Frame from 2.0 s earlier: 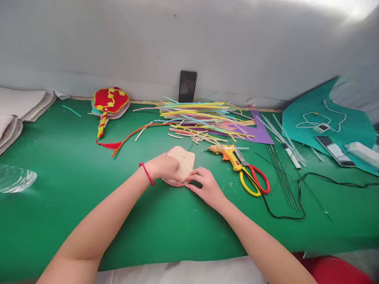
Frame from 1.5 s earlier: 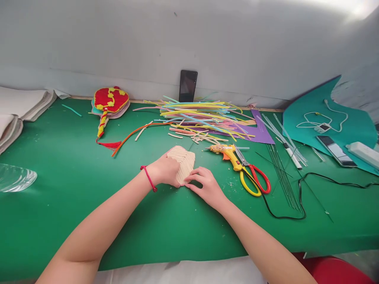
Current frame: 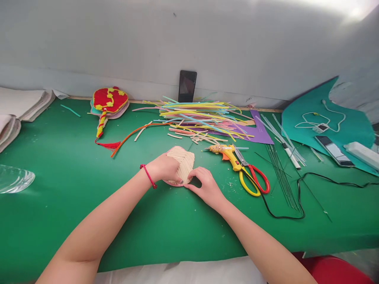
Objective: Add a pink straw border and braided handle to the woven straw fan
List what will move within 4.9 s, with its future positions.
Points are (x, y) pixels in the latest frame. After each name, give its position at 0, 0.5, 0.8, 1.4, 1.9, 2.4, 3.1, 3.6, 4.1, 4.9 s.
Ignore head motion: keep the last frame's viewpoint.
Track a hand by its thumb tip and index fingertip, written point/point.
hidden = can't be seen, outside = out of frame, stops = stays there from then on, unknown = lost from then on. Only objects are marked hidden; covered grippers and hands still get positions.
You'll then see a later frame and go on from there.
beige woven straw fan: (181, 166) (180, 166) (180, 166) (181, 166) (181, 166) (180, 166) (175, 168) (177, 166) (174, 160) (171, 165)
yellow hot glue gun: (228, 153) (228, 153) (228, 153) (228, 153) (229, 152) (232, 146) (240, 149) stops
left hand: (181, 180)/(173, 177) (181, 180)/(173, 177) (181, 180)/(172, 177) (183, 180)/(173, 176) (183, 181)/(174, 176) (183, 181)/(175, 176) (150, 154)/(150, 159) (161, 160)/(162, 160) (165, 160)/(159, 151) (164, 158)/(160, 150)
right hand: (185, 185)/(188, 181) (185, 184)/(188, 182) (186, 184)/(188, 181) (186, 185)/(187, 181) (231, 159)/(235, 154) (235, 160)/(238, 156) (215, 152)/(214, 156) (196, 162)/(197, 158) (198, 161)/(197, 155) (206, 127)/(203, 126)

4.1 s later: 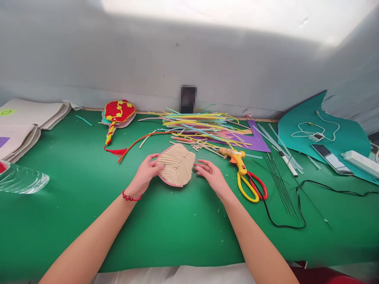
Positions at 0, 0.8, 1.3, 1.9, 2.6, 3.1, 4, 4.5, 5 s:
long pink straw: hidden hidden hidden (231, 89) (205, 118) (202, 129) (171, 148) (225, 160) (203, 164)
left hand: (167, 165)/(162, 157) (166, 163)/(163, 156) (166, 163)/(164, 156) (166, 164)/(164, 156) (168, 157)/(172, 149) (198, 129)/(205, 126) (154, 162)/(166, 157) (155, 157)/(162, 166) (176, 169)/(179, 166)
right hand: (197, 166)/(197, 161) (205, 136)/(202, 135) (206, 127)/(205, 129) (219, 111)/(218, 112) (209, 123)/(209, 124) (207, 131)/(206, 130) (187, 164)/(182, 160) (230, 152)/(225, 154) (209, 160)/(205, 161)

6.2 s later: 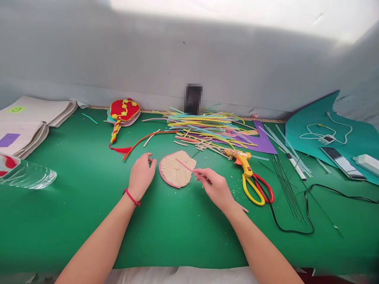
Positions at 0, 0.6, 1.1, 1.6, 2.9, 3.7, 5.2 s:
beige woven straw fan: (177, 169) (178, 170) (172, 157) (169, 156) (171, 159) stops
yellow hot glue gun: (242, 158) (242, 158) (242, 157) (250, 147) (213, 158) stops
long pink straw: (208, 181) (207, 179) (200, 179) stops
left hand: (156, 160)/(155, 155) (177, 169)/(179, 164) (167, 161)/(168, 151) (168, 162)/(168, 152) (169, 164)/(169, 155) stops
right hand: (200, 175)/(193, 172) (197, 176)/(192, 174) (243, 156)/(246, 156) (247, 154)/(251, 156) (209, 171)/(218, 164) stops

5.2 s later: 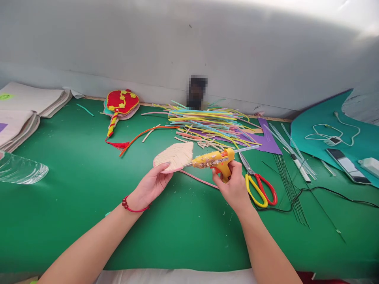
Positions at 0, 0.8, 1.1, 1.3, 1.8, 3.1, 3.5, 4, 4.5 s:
yellow hot glue gun: (220, 160) (220, 160) (221, 159) (223, 159) (225, 156) (229, 154) stops
right hand: (213, 172)/(223, 165) (213, 173)/(223, 165) (214, 172)/(224, 165) (216, 171)/(226, 164) (219, 170)/(229, 164) (224, 167)/(233, 162) (225, 167)/(233, 162) stops

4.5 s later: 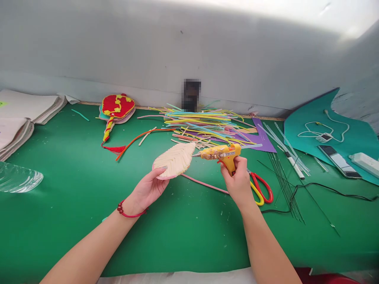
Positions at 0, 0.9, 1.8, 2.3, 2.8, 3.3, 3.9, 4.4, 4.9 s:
beige woven straw fan: (174, 160) (173, 160) (163, 157) (165, 156) (169, 167) stops
yellow hot glue gun: (226, 152) (234, 149) (236, 159) stops
long pink straw: (207, 185) (207, 185) (195, 189) (209, 192) (198, 196) (193, 191) (194, 191) (190, 188) (190, 188)
left hand: (166, 168)/(165, 154) (166, 167)/(165, 153) (161, 159)/(164, 151) (161, 158)/(163, 154) (165, 169)/(160, 155) (163, 175)/(166, 179) (161, 174)/(164, 177) (163, 188)/(164, 187) (163, 184)/(164, 187)
right hand: (222, 166)/(228, 162) (225, 162)/(236, 157) (193, 187)/(193, 189) (202, 188)/(198, 191) (192, 190)/(191, 194) (191, 187)/(191, 192) (192, 187)/(194, 192) stops

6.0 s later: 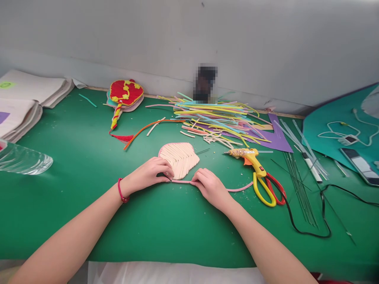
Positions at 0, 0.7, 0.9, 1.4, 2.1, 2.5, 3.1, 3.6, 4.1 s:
long pink straw: (210, 187) (210, 186) (210, 186) (210, 186) (211, 185) (212, 176) (212, 174) (211, 168) (210, 165)
right hand: (193, 180)/(194, 186) (192, 180)/(194, 186) (193, 180)/(194, 186) (193, 180)/(194, 186) (196, 180)/(196, 183) (196, 177)/(195, 180) (196, 174)/(192, 177) (195, 171)/(194, 175) (194, 168)/(192, 171)

